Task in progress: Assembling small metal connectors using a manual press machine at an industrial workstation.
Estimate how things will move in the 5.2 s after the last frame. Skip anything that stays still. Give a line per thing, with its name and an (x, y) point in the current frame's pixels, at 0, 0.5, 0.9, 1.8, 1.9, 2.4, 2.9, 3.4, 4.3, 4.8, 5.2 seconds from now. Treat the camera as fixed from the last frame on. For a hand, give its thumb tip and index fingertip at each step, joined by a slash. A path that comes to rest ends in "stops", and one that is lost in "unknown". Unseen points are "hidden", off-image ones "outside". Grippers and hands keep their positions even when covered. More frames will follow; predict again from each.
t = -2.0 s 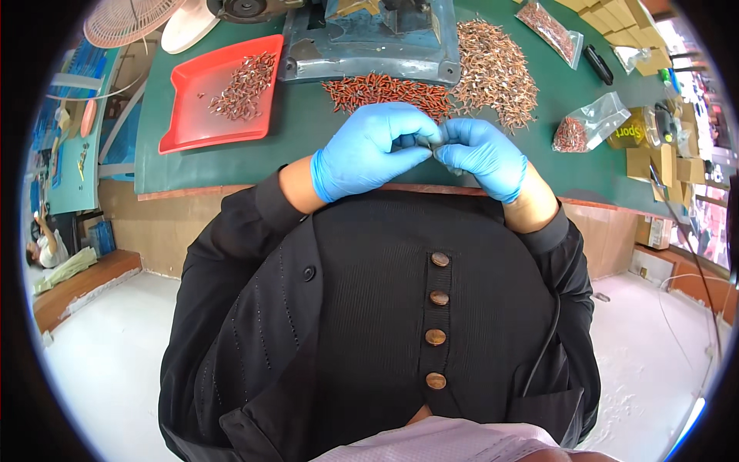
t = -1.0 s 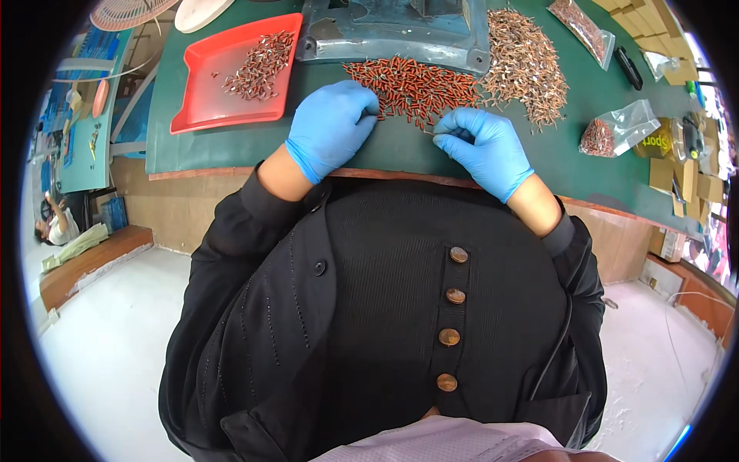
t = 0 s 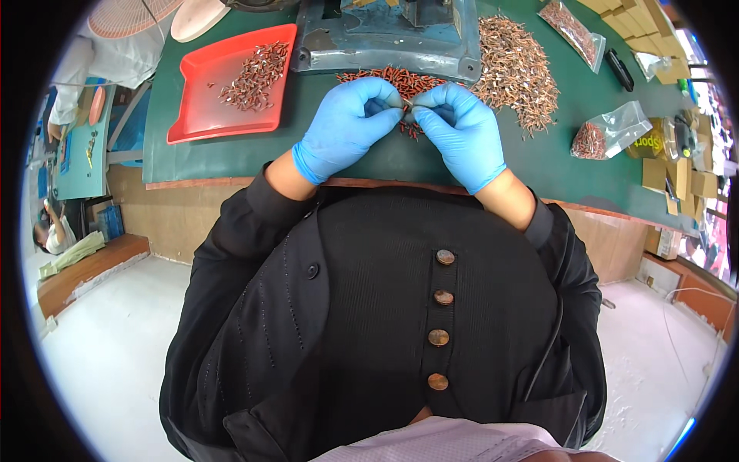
small copper metal terminal: (410, 106) (373, 122) (387, 118) outside outside outside outside outside outside hidden hidden
small red-brown cylindrical component: (405, 107) (358, 117) (371, 122) outside outside outside outside outside outside hidden hidden
left hand: (394, 118)/(394, 111) (354, 124)/(354, 113) (362, 135)/(364, 125) (367, 100)/(362, 94) (365, 66)/(362, 59) outside outside outside outside (239, 37)/(231, 36) (202, 185)/(198, 176)
right hand: (416, 114)/(415, 106) (386, 136)/(386, 125) (396, 111)/(396, 105) (408, 83)/(415, 81) (417, 57)/(422, 54) outside outside unknown

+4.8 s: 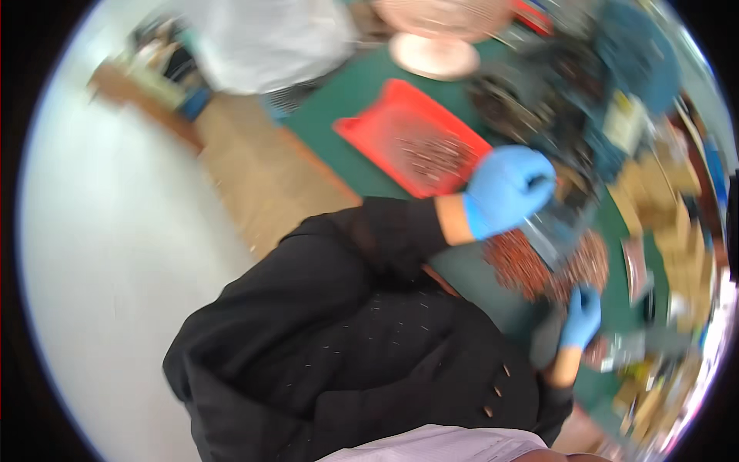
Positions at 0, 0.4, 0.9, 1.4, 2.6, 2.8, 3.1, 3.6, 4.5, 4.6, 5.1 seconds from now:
left hand: (550, 180)/(547, 175) (420, 196)/(420, 187) (450, 287)/(453, 283) (449, 290)/(455, 286) (460, 285)/(461, 279) (461, 284)/(461, 279) (460, 285)/(460, 280) (464, 291)/(465, 286) (284, 298)/(281, 299) (287, 291)/(285, 292) (301, 271)/(298, 270)
right hand: (576, 291)/(578, 289) (540, 327)/(549, 319) (535, 327)/(540, 323) (536, 330)/(542, 325) (548, 326)/(552, 324) (547, 326)/(552, 323) (546, 326)/(551, 324) (552, 322)/(556, 317) (565, 316)/(569, 313) (565, 314)/(568, 310) (571, 305)/(575, 301)

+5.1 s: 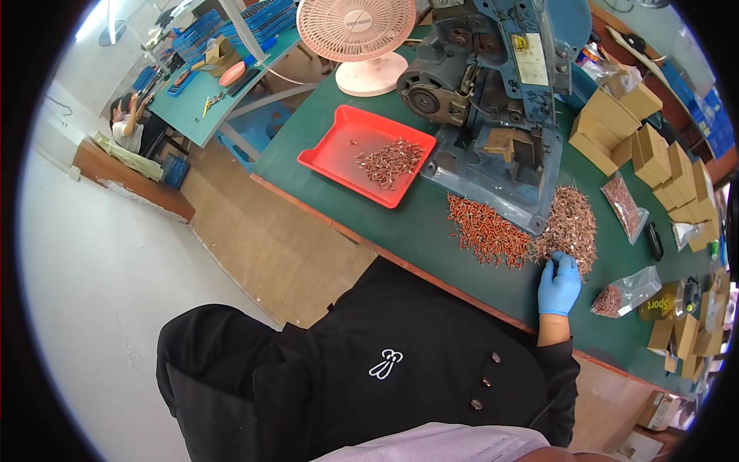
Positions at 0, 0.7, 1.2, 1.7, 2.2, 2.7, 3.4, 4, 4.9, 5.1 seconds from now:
small copper metal terminal: hidden hidden hidden (571, 258) (530, 250) (518, 246) (502, 252) (495, 255) (483, 259) (484, 261)
left hand: (296, 301)/(293, 301) (291, 284)/(288, 284) (314, 275)/(310, 274) (350, 269)/(346, 269) (523, 259)/(526, 248) (511, 248)/(515, 244) (461, 204)/(463, 201) (440, 250)/(440, 246) (458, 275)/(457, 266) (458, 275)/(455, 265)
right hand: (554, 263)/(555, 257) (553, 263)/(555, 258) (572, 248)/(577, 242) (573, 263)/(574, 256) (534, 257)/(536, 247) (519, 250)/(523, 241) (507, 256)/(509, 252) (480, 275)/(480, 270) (482, 263)/(479, 260) (484, 265)/(482, 260)

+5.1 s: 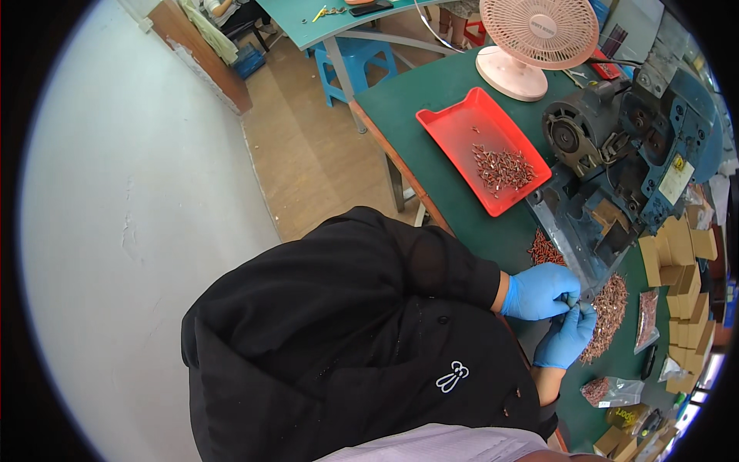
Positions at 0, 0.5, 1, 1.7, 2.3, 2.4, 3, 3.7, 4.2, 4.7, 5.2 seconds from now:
small copper metal terminal: (578, 304) (585, 308) (633, 262) (660, 207) (661, 207) (661, 207) (662, 213) hidden hidden hidden hidden
small red-brown cylindrical component: hidden (580, 308) (625, 259) (661, 205) (661, 206) (661, 206) (662, 210) hidden hidden hidden hidden
left hand: (564, 310)/(567, 301) (574, 313)/(573, 302) (620, 258)/(622, 255) (656, 206)/(657, 205) (656, 207)/(658, 205) (656, 207)/(658, 204) (656, 211)/(657, 208) (574, 190)/(578, 186) (576, 265)/(579, 264) (577, 270)/(581, 268) (587, 271)/(593, 270)
right hand: (576, 307)/(577, 303) (582, 312)/(583, 310) (630, 268)/(630, 268) (659, 212)/(656, 215) (659, 212)/(657, 214) (659, 212)/(657, 214) (656, 223)/(655, 223) (611, 315)/(614, 311) (606, 309)/(608, 309) stops

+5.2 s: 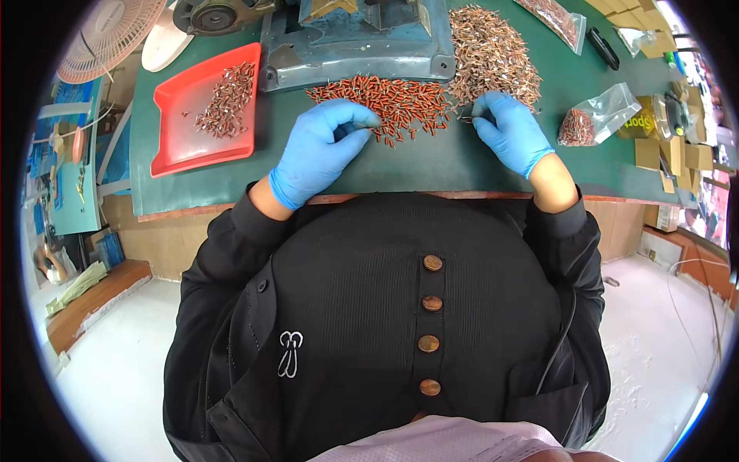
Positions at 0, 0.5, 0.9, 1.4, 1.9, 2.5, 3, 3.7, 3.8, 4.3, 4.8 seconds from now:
small copper metal terminal: (468, 117) (418, 132) (404, 134) (398, 101) (389, 76) (392, 77) (381, 56) outside outside outside outside
small red-brown cylindrical component: (374, 128) (408, 126) (400, 114) (378, 91) (365, 80) (383, 82) (377, 72) outside outside outside outside
left hand: (364, 133)/(372, 120) (409, 129)/(428, 119) (394, 118)/(410, 110) (372, 100)/(380, 81) (362, 84)/(373, 72) (369, 87)/(378, 76) (365, 85)/(364, 69) outside outside outside outside
right hand: (478, 122)/(478, 115) (427, 131)/(407, 131) (406, 138)/(400, 126) (405, 110)/(401, 102) (397, 88)/(396, 76) (394, 85)/(398, 76) (390, 66)/(393, 56) outside outside stops

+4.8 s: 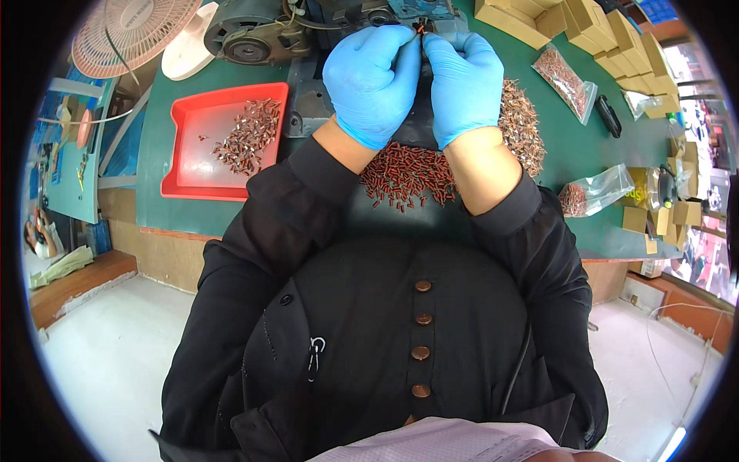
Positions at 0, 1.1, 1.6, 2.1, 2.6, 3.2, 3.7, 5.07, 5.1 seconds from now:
small copper metal terminal: (423, 29) (281, 162) hidden hidden hidden hidden hidden hidden hidden
small red-brown cylindrical component: (419, 29) (275, 165) hidden hidden hidden hidden hidden hidden hidden
small copper metal terminal: hidden hidden hidden (475, 208) (445, 219) (431, 222) (420, 230) (355, 293) (359, 296)
left hand: (412, 43)/(412, 39) (268, 177)/(266, 170) (349, 212)/(350, 200) (380, 224)/(383, 213) (434, 237)/(434, 221) (419, 232)/(422, 224) (371, 225)/(371, 223) (337, 325)/(333, 312) (338, 327)/(334, 314)
right hand: (429, 39)/(429, 43) (514, 185)/(513, 176) (481, 214)/(484, 207) (477, 215)/(477, 207) (454, 223)/(451, 211) (433, 228)/(431, 215) (426, 233)/(425, 224) (366, 305)/(364, 304) (367, 305)/(365, 305)

